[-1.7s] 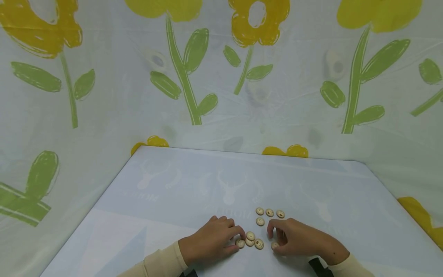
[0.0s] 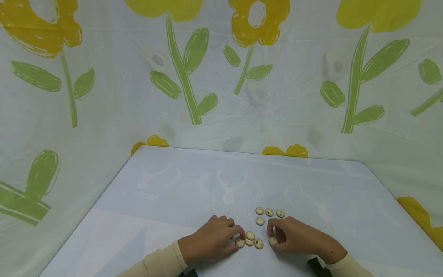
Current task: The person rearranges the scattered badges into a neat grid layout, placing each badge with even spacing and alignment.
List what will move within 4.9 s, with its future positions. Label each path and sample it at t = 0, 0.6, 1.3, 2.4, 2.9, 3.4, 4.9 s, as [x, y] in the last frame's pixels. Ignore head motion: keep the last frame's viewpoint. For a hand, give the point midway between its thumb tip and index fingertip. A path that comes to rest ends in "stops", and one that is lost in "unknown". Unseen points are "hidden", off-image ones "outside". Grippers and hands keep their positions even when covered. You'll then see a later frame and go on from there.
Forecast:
round cream badge: [273, 241] [271, 236] [271, 232] [272, 228] [271, 225] stops
right hand: [269, 244] [267, 239] [268, 234] [268, 230] [268, 227] stops

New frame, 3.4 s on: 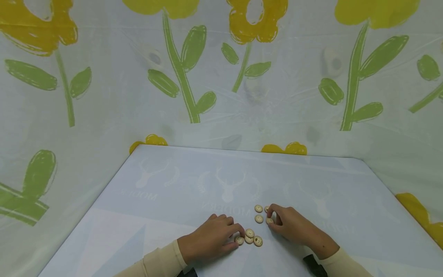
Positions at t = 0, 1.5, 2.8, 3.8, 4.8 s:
right hand: [267, 224] [264, 225] [255, 246] [256, 247] [259, 241]

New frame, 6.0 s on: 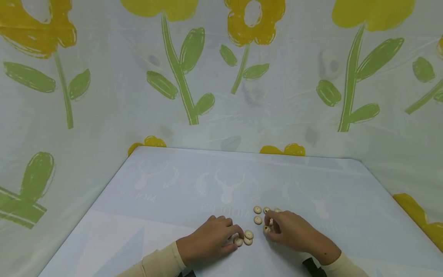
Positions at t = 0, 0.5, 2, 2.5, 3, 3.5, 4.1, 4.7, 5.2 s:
round cream badge with dark mark: [267, 229] [271, 225] [278, 222] [279, 223] [280, 223] [280, 223] [280, 222] hidden hidden
right hand: [264, 232] [268, 229] [277, 225] [277, 225] [278, 226] [278, 226] [275, 225] [266, 232] [260, 237]

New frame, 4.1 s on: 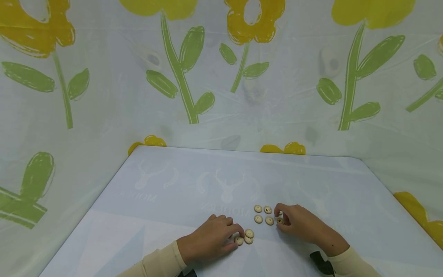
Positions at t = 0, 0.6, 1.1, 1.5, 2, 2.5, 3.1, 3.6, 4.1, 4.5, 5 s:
round cream badge: [249, 232] [249, 232] [249, 232] [249, 232] [249, 232] [251, 235] [257, 238] [264, 238] [274, 230] [279, 231] [281, 232]
right hand: [275, 224] [266, 231] [261, 236] [254, 239] [250, 240] [252, 240] [254, 243] [261, 241] [272, 233] [276, 234] [278, 235]

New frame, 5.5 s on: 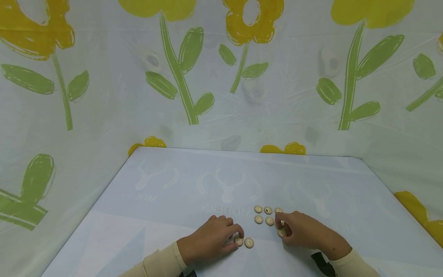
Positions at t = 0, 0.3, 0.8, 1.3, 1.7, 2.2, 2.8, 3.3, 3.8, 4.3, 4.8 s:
round cream badge: [249, 243] [249, 243] [249, 243] [249, 243] [249, 243] [249, 243] [248, 243] [250, 246] [253, 250] [257, 251] [262, 245]
right hand: [278, 236] [278, 236] [278, 236] [270, 231] [264, 235] [257, 243] [250, 249] [250, 252] [251, 255] [254, 255] [259, 249]

